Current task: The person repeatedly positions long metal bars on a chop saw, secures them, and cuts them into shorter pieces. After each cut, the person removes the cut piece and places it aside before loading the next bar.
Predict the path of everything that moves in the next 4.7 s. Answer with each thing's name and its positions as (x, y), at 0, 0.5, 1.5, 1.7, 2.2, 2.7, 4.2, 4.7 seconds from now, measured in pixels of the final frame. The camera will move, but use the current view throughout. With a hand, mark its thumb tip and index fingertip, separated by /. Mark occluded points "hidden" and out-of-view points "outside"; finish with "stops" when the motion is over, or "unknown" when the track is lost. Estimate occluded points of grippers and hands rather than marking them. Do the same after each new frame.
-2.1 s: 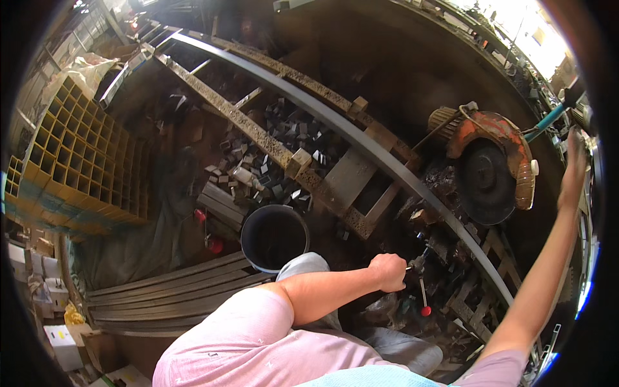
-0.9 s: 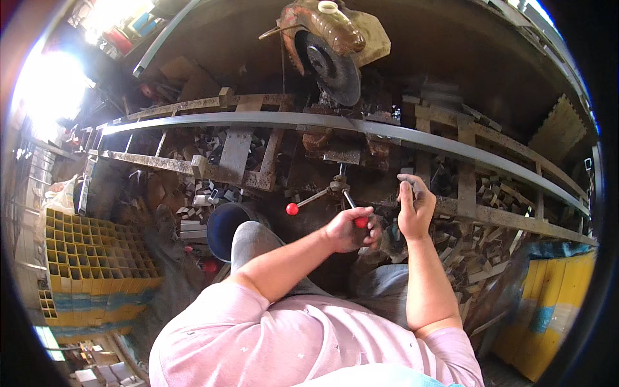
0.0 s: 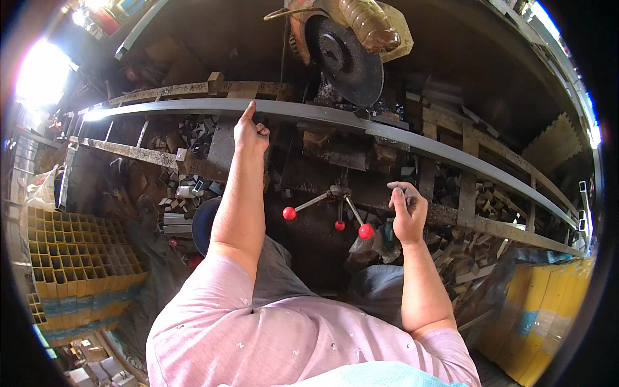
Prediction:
long grey square metal tube: (208, 104) (192, 107) (190, 112) (205, 139) (272, 104) (301, 87) (204, 44) outside
left hand: (252, 103)/(251, 105) (234, 123)/(236, 126) (110, 166)/(124, 138) (127, 180)/(142, 164) (243, 191)/(296, 174) (309, 132)/(330, 136) (171, 193)/(156, 183) (188, 78)/(195, 80)
right hand: (394, 190)/(389, 187) (316, 174)/(319, 114) (471, 299)/(485, 287) (462, 343)/(476, 333) outside/(448, 383) outside (285, 234)/(278, 237) (410, 263)/(382, 265)

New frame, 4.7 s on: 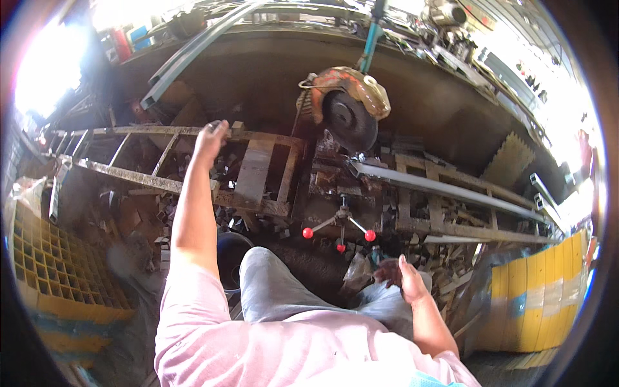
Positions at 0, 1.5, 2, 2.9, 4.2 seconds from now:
grey square metal tube: (455, 192) (465, 199) (446, 217) (306, 273) (183, 349)
left hand: (226, 121)/(225, 125) (372, 210)/(384, 187) (293, 217)/(292, 199) (249, 320)/(243, 306) (192, 343)/(183, 327)
right hand: (403, 255)/(382, 265) (413, 188)/(408, 188) (476, 224)/(465, 207) (417, 216)/(375, 216) (275, 338)/(249, 312)

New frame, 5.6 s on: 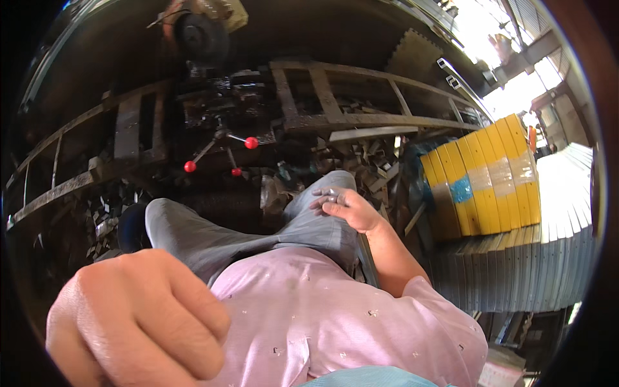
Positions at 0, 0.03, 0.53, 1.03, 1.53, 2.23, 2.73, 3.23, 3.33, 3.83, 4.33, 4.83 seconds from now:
long grey square metal tube: hidden hidden hidden (470, 96) (470, 96) (469, 95) (469, 94) (465, 85) (465, 81) (451, 60) (455, 72) (434, 62)
left hand: outside outside (229, 364)/(279, 359) (204, 226)/(207, 218) (207, 210)/(200, 206) (220, 191)/(211, 188) (222, 193)/(211, 191) (220, 196)/(211, 195) (219, 199)/(210, 197) (204, 221)/(197, 219) (198, 239)/(191, 236) (195, 237)/(190, 233)
right hand: (323, 206)/(314, 195) (329, 203)/(319, 193) (369, 171)/(360, 163) (424, 110)/(414, 112) (446, 83)/(439, 91) (459, 85)/(447, 88) (458, 85)/(448, 87) (443, 70)/(428, 72) (437, 64)/(423, 67) (408, 26)/(394, 31) (422, 43)/(414, 43) (371, 30)/(359, 35)

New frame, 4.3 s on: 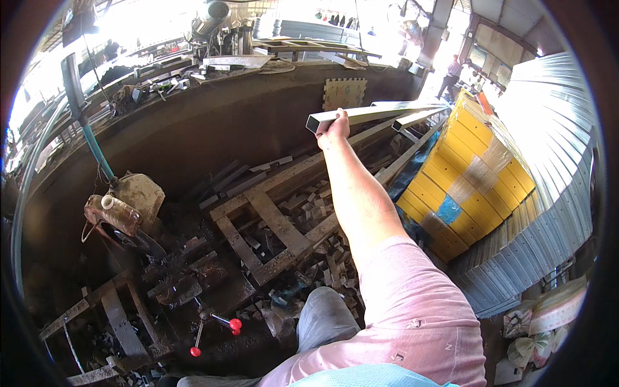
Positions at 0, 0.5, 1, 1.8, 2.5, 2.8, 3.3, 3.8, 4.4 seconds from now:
long grey square metal tube: (387, 111) (363, 123) (344, 150) (293, 190) (289, 196) (288, 196) (286, 197) (301, 187) (309, 187)
left hand: outside outside outside outside (202, 363)/(194, 362) (185, 336)/(190, 339) (254, 330)/(252, 331) (267, 314)/(254, 308) (257, 317)/(248, 312)
right hand: (342, 106)/(333, 110) (283, 134)/(274, 141) (310, 154)/(303, 158) (247, 209)/(248, 221) (240, 218)/(252, 204) (237, 222)/(250, 207) (236, 223)/(249, 208) (231, 227)/(242, 211) (227, 256)/(234, 236)

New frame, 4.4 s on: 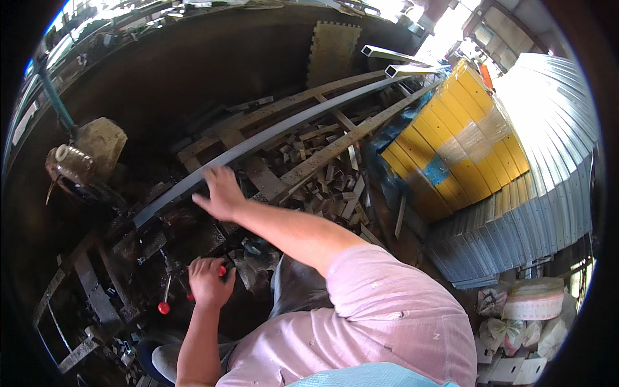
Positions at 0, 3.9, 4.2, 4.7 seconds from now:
long grey square metal tube: (290, 123) (222, 168) stops
left hand: (227, 270)/(218, 265) (184, 292)/(186, 289) stops

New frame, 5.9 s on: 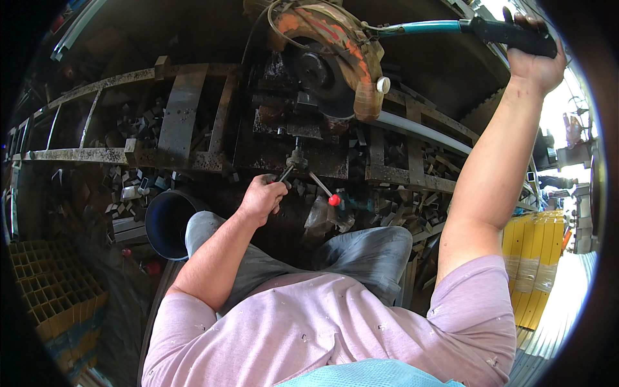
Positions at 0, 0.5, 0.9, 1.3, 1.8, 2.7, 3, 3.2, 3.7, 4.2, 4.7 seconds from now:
orange chop saw head with teal lever: (331, 50) (333, 49) (332, 51) (330, 51) (329, 50) (326, 52) (327, 52) (327, 52) (321, 34) (313, 6) (309, 0)

